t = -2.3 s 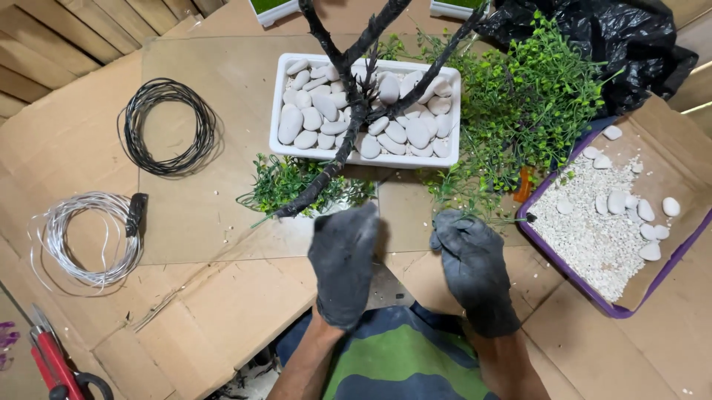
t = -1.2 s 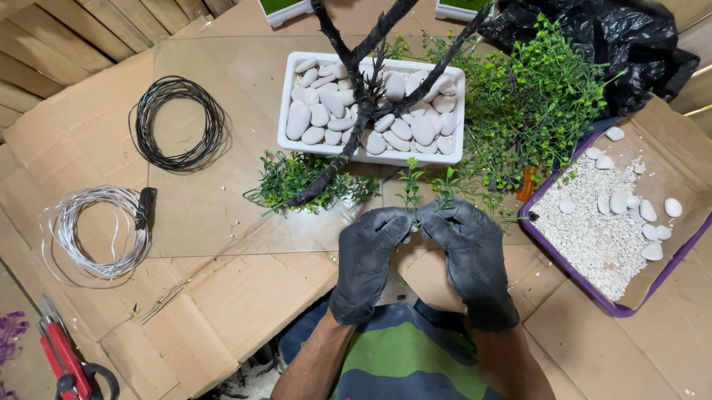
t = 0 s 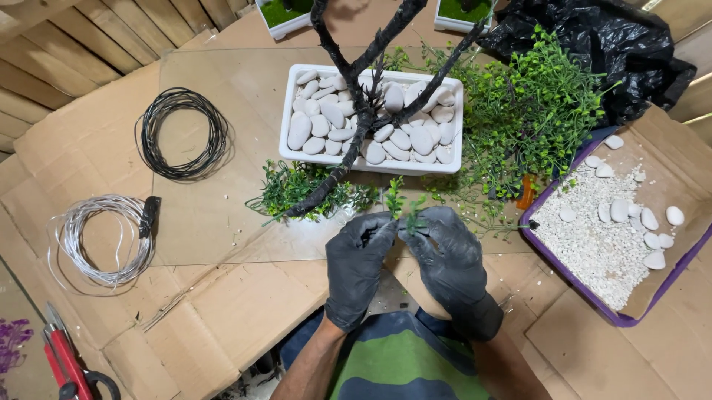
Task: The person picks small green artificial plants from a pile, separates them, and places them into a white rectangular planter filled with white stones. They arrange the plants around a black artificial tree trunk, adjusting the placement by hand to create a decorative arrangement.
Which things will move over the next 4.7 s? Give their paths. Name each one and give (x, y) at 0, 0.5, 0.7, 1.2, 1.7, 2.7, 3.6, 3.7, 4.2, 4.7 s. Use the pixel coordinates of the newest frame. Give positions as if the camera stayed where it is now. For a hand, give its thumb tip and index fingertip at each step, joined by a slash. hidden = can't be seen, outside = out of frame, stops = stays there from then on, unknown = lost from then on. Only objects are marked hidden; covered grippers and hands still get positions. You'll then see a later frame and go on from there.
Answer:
small green artificial sprig: (404, 208) (184, 215) (181, 148) (305, 39) (361, 38) (366, 41) stops
left hand: (396, 224)/(391, 217) (212, 208)/(174, 192) (223, 146)/(213, 137) (324, 67)/(317, 60) (364, 61)/(360, 75) (354, 72)/(351, 77) (349, 67)/(350, 74) stops
right hand: (395, 220)/(412, 210) (431, 239)/(434, 232) (431, 236)/(433, 230) (439, 135)/(449, 120) (432, 115)/(437, 107) (439, 116)/(439, 106) stops

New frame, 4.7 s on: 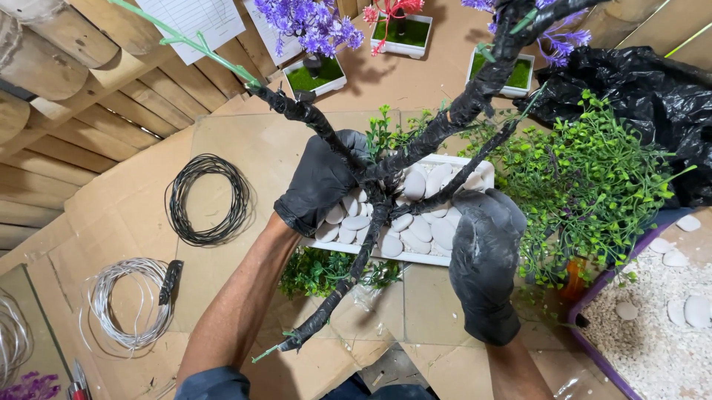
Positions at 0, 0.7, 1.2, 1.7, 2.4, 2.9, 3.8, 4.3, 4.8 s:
small green artificial sprig: (383, 133) (367, 139) (366, 140) (366, 141) (364, 146) (370, 141) (373, 145) (365, 140) (361, 147)
left hand: (360, 159)/(364, 171) (373, 176)/(365, 176) (371, 177)/(367, 173) (372, 175)/(374, 167) (370, 172)/(379, 159) (366, 171)/(369, 163) (371, 173)/(371, 176) (349, 171)/(352, 167) (262, 240)/(244, 203)
right hand: (465, 210)/(466, 198) (469, 212)/(467, 200) (467, 211)/(466, 200) (419, 195)/(422, 187) (405, 191)/(398, 189) (401, 202)/(399, 190) (400, 194)/(391, 183) (406, 192)/(399, 185) (429, 188)/(413, 179)

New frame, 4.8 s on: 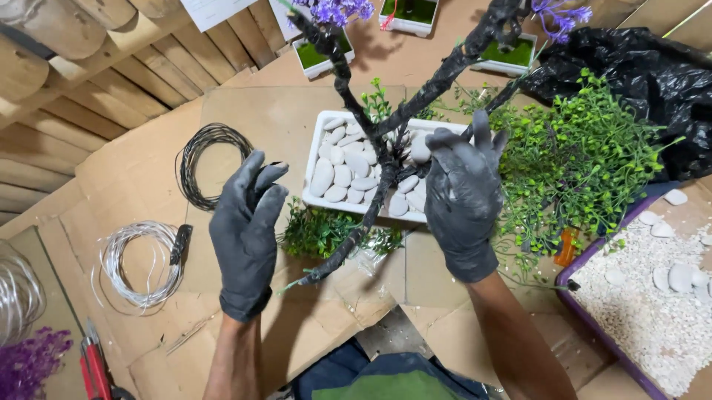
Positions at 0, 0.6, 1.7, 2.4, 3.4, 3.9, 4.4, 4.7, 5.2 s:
small green artificial sprig: hidden hidden (406, 280) (409, 284) (427, 260) (425, 266) (428, 280) (431, 277) (432, 274)
left hand: (279, 188)/(261, 155) (324, 275)/(290, 252) (376, 308)/(365, 282) (382, 298)/(385, 285) (409, 294)/(411, 288) (406, 293)/(403, 290) (406, 289)/(399, 281) (398, 297)/(398, 285) (392, 294)/(396, 281)
right hand: (435, 147)/(422, 135) (425, 208)/(425, 202) (418, 278)/(410, 257) (405, 325)/(432, 258) (420, 278)/(431, 261) (404, 294)/(422, 268) (402, 290)/(422, 270) (415, 293)/(419, 270) (408, 285)/(407, 272)

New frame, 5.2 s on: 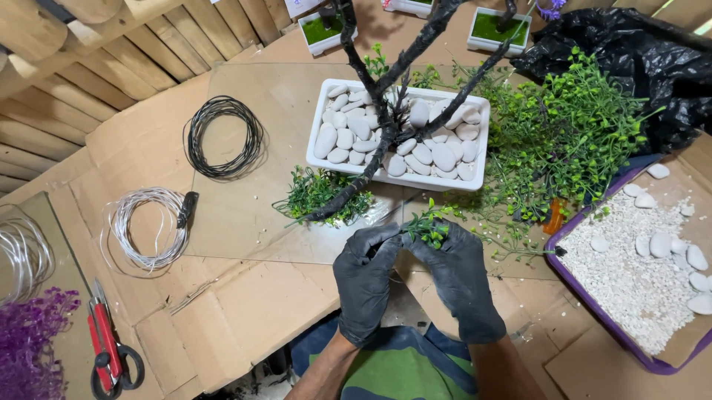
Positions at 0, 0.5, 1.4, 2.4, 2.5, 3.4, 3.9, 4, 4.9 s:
small green artificial sprig: (428, 226) (420, 205) (437, 200) (440, 192) (440, 191) (469, 67) (511, 65) (500, 60) (439, 26)
left hand: (391, 242)/(395, 230) (393, 214)/(391, 205) (393, 193)/(381, 153) (389, 201)/(387, 158) (391, 202)/(388, 158) (323, 106)/(324, 80) (368, 106)/(372, 72) (369, 104)/(367, 69) (360, 87)/(359, 66)
right hand: (406, 236)/(405, 227) (384, 221)/(398, 213) (411, 202)/(419, 165) (434, 186)/(418, 135) (430, 183)/(420, 137) (442, 76)/(450, 77) (487, 62)/(490, 68) (495, 54)/(485, 54) (400, 49)/(408, 56)

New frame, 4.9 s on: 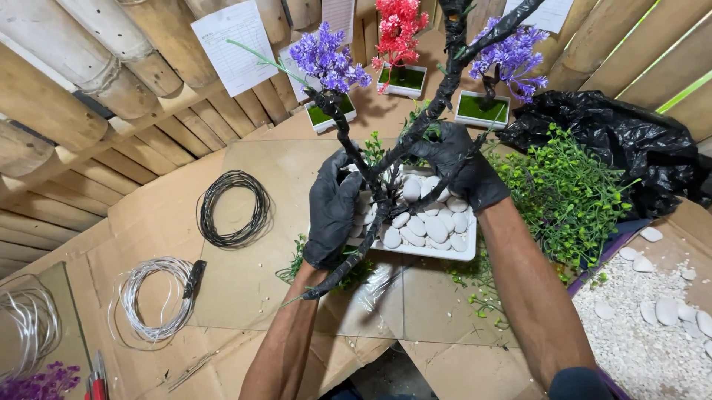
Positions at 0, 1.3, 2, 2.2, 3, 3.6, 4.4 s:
small green artificial sprig: (423, 122) (407, 123) (408, 123) (410, 124) (407, 126) (409, 131) (403, 130)
left hand: (355, 174)/(355, 154) (351, 172)/(347, 153) (353, 173)/(349, 154) (353, 172)/(349, 156) (355, 171)/(356, 154) (353, 172)/(354, 154) (327, 186)/(324, 176)
right hand: (390, 141)/(398, 145) (398, 157)/(400, 149) (397, 156)/(399, 147) (392, 159)/(396, 149) (399, 159)/(401, 147) (405, 150)/(407, 139) (469, 187)/(468, 170)

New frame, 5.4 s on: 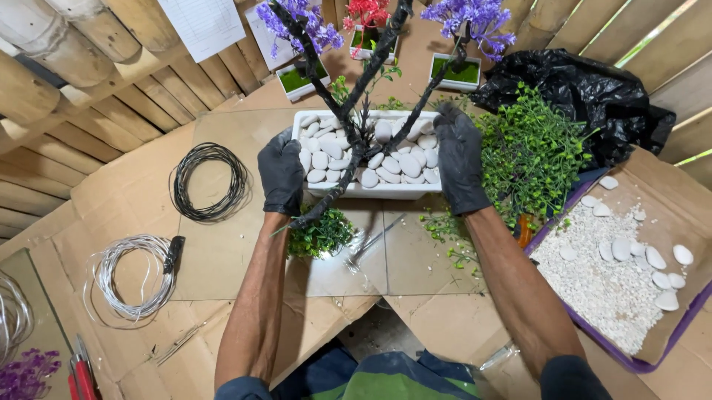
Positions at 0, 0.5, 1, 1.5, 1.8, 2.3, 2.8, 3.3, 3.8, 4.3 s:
small green artificial sprig: hidden hidden hidden hidden (336, 228) (392, 207) (381, 143) (361, 137) (360, 135) (360, 128)
left hand: (296, 136)/(294, 124) (297, 139)/(295, 125) (294, 139)/(290, 123) (294, 139)/(291, 123) (294, 138)/(291, 122) (290, 136)/(287, 118) (329, 132)/(330, 130) (338, 149)/(336, 141) (345, 142)/(345, 135) (340, 137)/(335, 125)
right hand: (441, 111)/(445, 100) (526, 164)/(530, 148) (428, 211)/(430, 200) (335, 241)/(331, 216) (342, 229)/(341, 223) (393, 174)/(388, 172) (401, 97)/(395, 90) (379, 116)/(390, 107) (380, 117)/(386, 109) (385, 116)/(392, 106)

